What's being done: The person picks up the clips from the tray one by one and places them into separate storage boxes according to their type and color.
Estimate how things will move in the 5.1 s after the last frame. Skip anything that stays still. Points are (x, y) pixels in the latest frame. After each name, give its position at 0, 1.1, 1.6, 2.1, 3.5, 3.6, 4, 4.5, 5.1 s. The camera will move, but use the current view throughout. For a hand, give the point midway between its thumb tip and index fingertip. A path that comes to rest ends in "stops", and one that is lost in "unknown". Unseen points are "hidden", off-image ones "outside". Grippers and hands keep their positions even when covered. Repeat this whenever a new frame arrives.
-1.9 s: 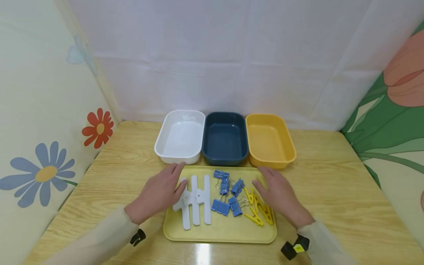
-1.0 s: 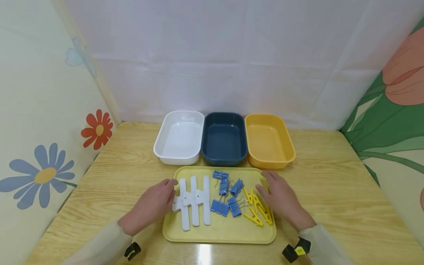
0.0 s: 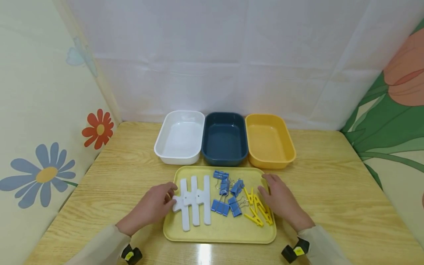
long white plastic clip: (184, 204) (180, 205) (177, 201) (178, 192) (182, 156) (182, 154) (183, 150) (184, 146) (187, 142)
left hand: (169, 196) (166, 196) (163, 191) (163, 182) (166, 149) (166, 148) (168, 144) (168, 140) (172, 137)

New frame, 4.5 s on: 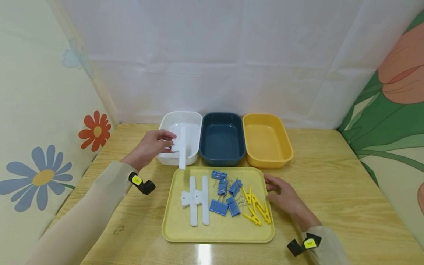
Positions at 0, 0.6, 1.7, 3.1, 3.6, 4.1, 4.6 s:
long white plastic clip: (182, 146) (184, 143) (186, 137) (192, 137) (195, 137) stops
left hand: (166, 141) (169, 137) (171, 131) (179, 132) (183, 133) stops

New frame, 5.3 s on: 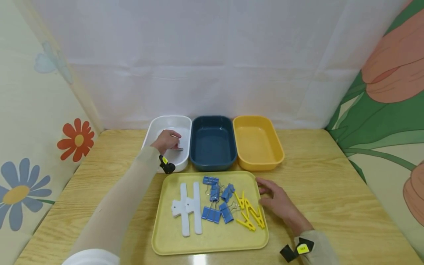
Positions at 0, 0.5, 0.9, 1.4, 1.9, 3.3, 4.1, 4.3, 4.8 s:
left hand: (173, 140) (172, 141) (169, 140) (166, 140) (165, 140) (168, 147) (167, 154) (166, 157) (164, 162)

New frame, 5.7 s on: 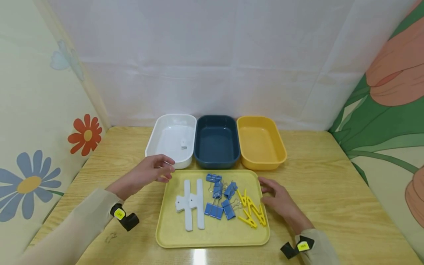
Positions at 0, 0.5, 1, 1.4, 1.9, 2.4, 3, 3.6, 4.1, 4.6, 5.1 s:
long white plastic clip: (187, 204) (187, 204) (187, 204) (187, 204) (187, 204) (187, 204) (185, 203) (180, 201) (179, 197) (178, 190) (177, 184)
left hand: (166, 167) (165, 174) (167, 183) (169, 190) (171, 196) (173, 197) (172, 195) (168, 192) (167, 188) (165, 181) (164, 176)

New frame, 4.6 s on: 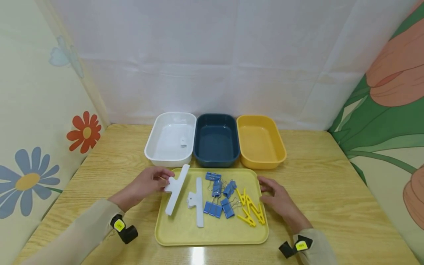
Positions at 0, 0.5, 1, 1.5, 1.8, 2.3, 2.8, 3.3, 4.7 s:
long white plastic clip: (177, 188) (176, 182) (175, 176) (174, 170) (173, 166) (173, 161) (173, 156) (174, 151) (174, 139)
left hand: (164, 179) (164, 174) (162, 168) (160, 163) (159, 160) (158, 155) (158, 150) (159, 146) (159, 134)

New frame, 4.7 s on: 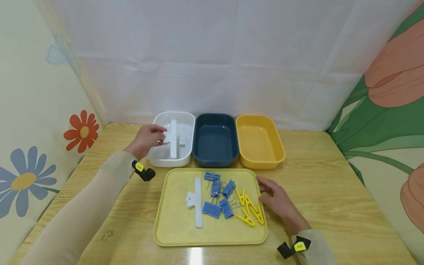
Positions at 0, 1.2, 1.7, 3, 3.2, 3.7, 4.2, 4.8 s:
left hand: (158, 133) (159, 136) (161, 137) (165, 138) (165, 137) (164, 135) (165, 136) (169, 139)

